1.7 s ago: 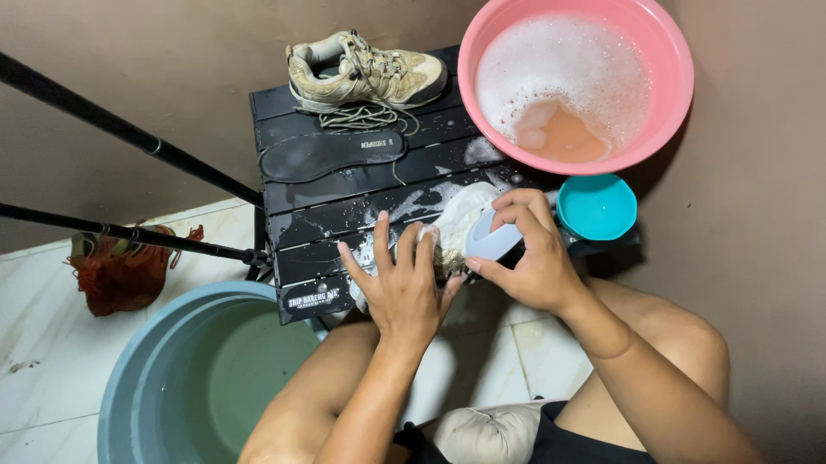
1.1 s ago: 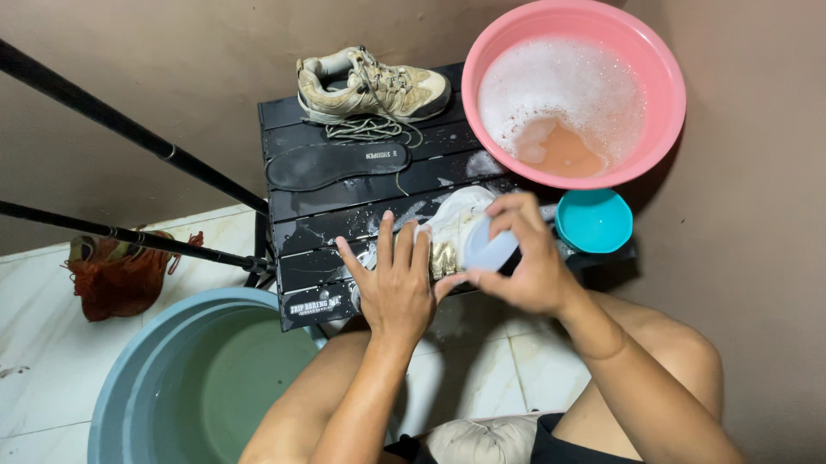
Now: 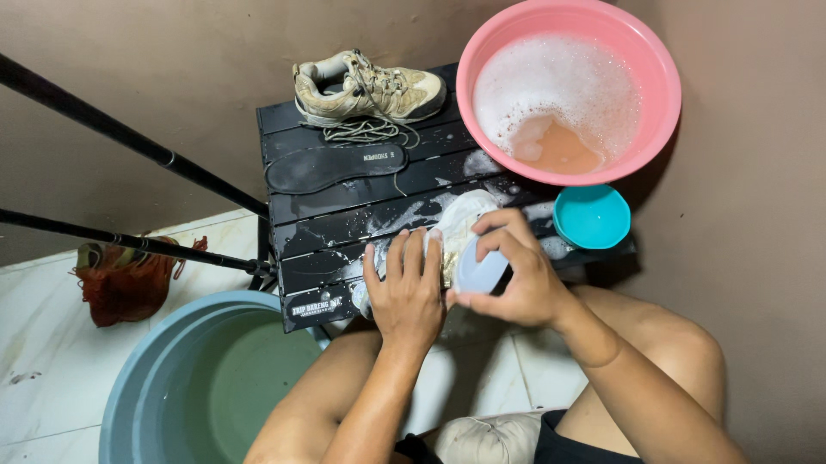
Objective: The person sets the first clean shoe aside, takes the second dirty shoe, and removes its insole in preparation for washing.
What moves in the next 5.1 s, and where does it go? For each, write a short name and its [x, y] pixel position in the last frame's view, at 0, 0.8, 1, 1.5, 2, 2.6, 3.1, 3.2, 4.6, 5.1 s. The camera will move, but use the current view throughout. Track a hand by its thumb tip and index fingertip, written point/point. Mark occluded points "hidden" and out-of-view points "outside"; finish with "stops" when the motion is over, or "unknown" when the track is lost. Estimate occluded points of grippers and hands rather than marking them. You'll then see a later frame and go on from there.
light blue scrub brush: [479, 267] [457, 280] [465, 258] [499, 208] [500, 230] [485, 248] [497, 240] [481, 269] [484, 229] [475, 260]
foam-covered sneaker: [447, 242] [452, 228] [441, 239] [446, 241] [449, 237] [446, 235] [447, 233] [451, 232] [455, 237] [458, 228]
left hand: [469, 276]/[434, 237] [445, 262]/[434, 235] [455, 266]/[433, 233] [464, 277]/[433, 230] [456, 271]/[428, 227] [456, 264]/[425, 226] [456, 265]/[426, 225] [453, 268]/[424, 226] [453, 290]/[433, 235] [440, 300]/[436, 232]
right hand: [457, 302]/[481, 260] [450, 310]/[440, 289] [455, 284]/[450, 266] [475, 226]/[497, 189] [475, 248]/[508, 221] [452, 269]/[497, 250] [467, 258]/[506, 243] [451, 292]/[484, 268] [461, 247]/[489, 216] [452, 296]/[475, 261]

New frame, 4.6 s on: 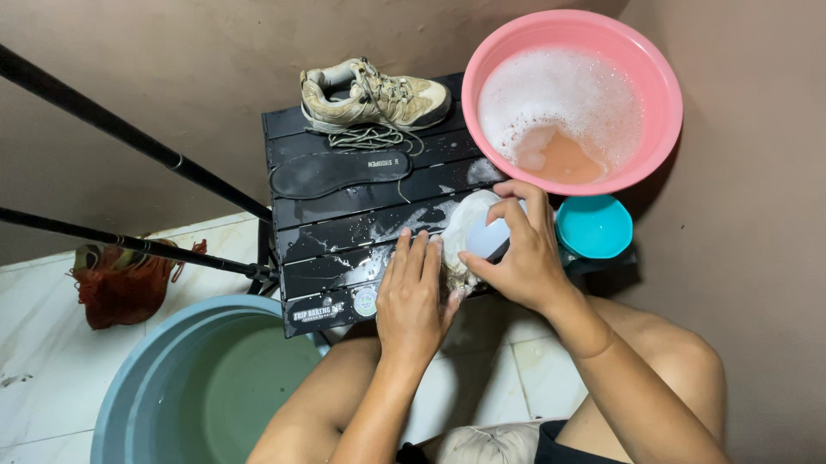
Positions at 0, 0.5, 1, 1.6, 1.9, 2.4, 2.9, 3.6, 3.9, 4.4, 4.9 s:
light blue scrub brush: [488, 237] [478, 268] [466, 276] [474, 271] [489, 248] [565, 149] [494, 217] [478, 272] [477, 271] [479, 268] [485, 232]
foam-covered sneaker: [458, 245] [461, 235] [459, 231] [455, 232] [458, 235] [460, 233] [456, 232] stops
left hand: [455, 297]/[437, 242] [442, 308]/[440, 239] [442, 299]/[436, 245] [439, 298]/[437, 233] [442, 294]/[436, 232] [445, 292]/[439, 233] stops
right hand: [465, 254]/[493, 225] [455, 303]/[478, 268] [442, 307]/[468, 277] [453, 306]/[478, 269] [463, 272]/[498, 242] [550, 167]/[580, 139] [470, 241]/[491, 209] [454, 304]/[481, 275] [456, 305]/[480, 272] [464, 297]/[482, 262] [460, 257]/[489, 225]

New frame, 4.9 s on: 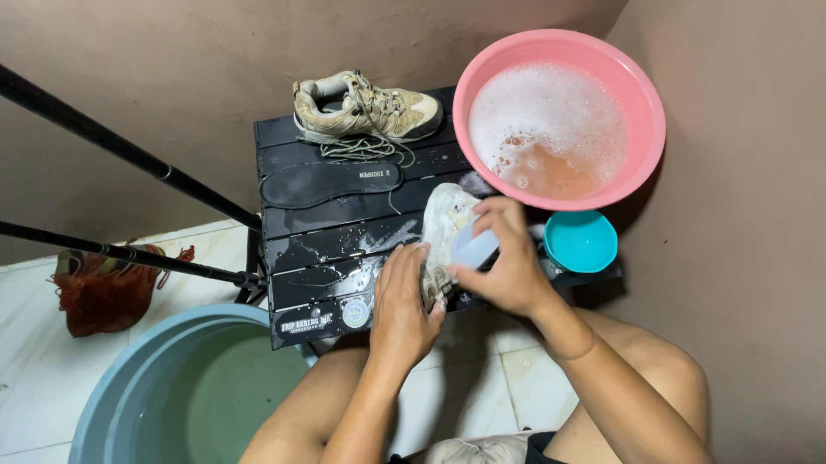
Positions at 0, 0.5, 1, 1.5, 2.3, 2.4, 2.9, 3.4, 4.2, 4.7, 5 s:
light blue scrub brush: [474, 246] [488, 226] [460, 242] [461, 263] [485, 228] [455, 276] [475, 241] [446, 263] [444, 267] [465, 232] [470, 225]
foam-covered sneaker: [441, 241] [449, 248] [439, 253] [442, 242] [450, 248] [441, 244] [442, 253] [429, 267] [429, 259] [438, 259] [439, 258]
right hand: [449, 270]/[478, 239] [466, 241]/[493, 217] [445, 270]/[455, 232] [444, 295]/[456, 259] [463, 245]/[487, 218] [440, 313]/[448, 270] [455, 262]/[472, 229] [433, 292]/[446, 256] [431, 296]/[442, 256] [449, 252]/[472, 221] [451, 245]/[474, 214]

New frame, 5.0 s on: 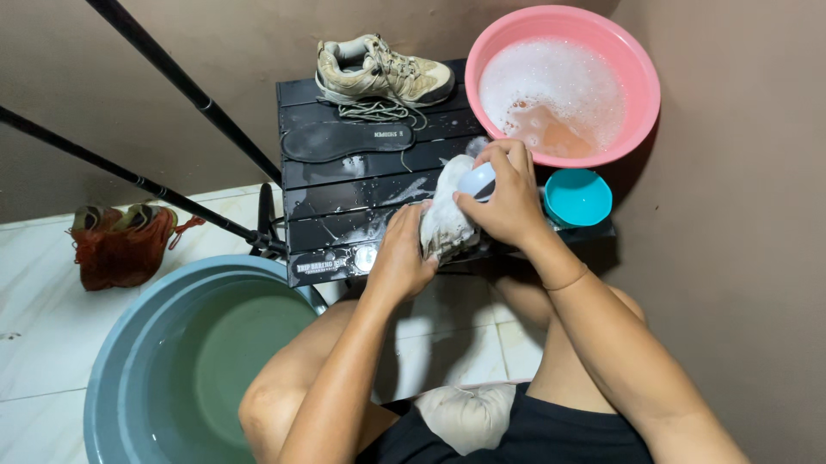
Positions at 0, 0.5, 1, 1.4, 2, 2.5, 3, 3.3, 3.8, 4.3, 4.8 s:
light blue scrub brush: [476, 180] [472, 194] [471, 206] [463, 204] [485, 178] [455, 210] [475, 188] [467, 209] [484, 202] [486, 203] [478, 200]
foam-covered sneaker: [445, 213] [446, 213] [445, 212] [439, 211] [449, 207] [439, 207] [444, 204] [441, 204] [447, 204] [447, 201] [441, 197]
right hand: [458, 200]/[481, 170] [456, 216]/[472, 184] [454, 227]/[472, 196] [447, 229]/[463, 199] [466, 193]/[489, 168] [441, 229]/[455, 199] [451, 206]/[478, 183] [447, 227]/[471, 205] [463, 214]/[491, 198] [463, 212]/[494, 202] [458, 209]/[486, 200]

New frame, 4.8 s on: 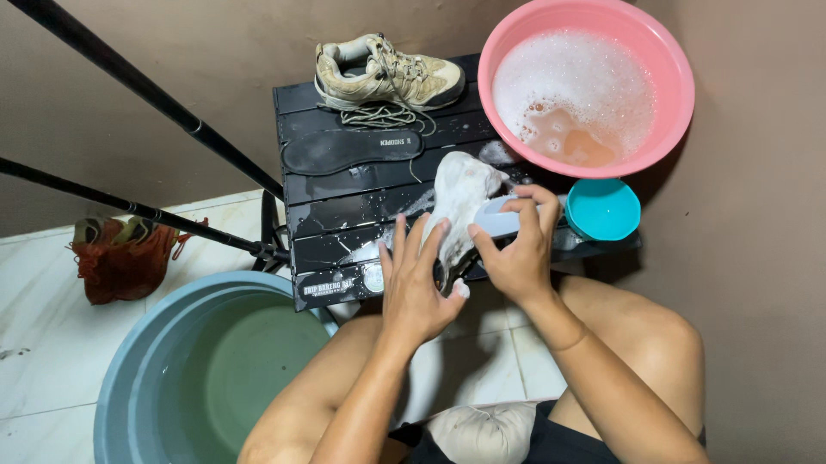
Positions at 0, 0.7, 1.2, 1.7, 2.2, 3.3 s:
light blue scrub brush: [497, 218] [475, 252] [474, 258] [469, 264] [483, 245] [465, 253]
right hand: [475, 228]/[506, 218] [452, 270]/[480, 250] [452, 279]/[482, 258] [448, 288]/[477, 268] [461, 265]/[493, 246] [447, 280]/[473, 247]

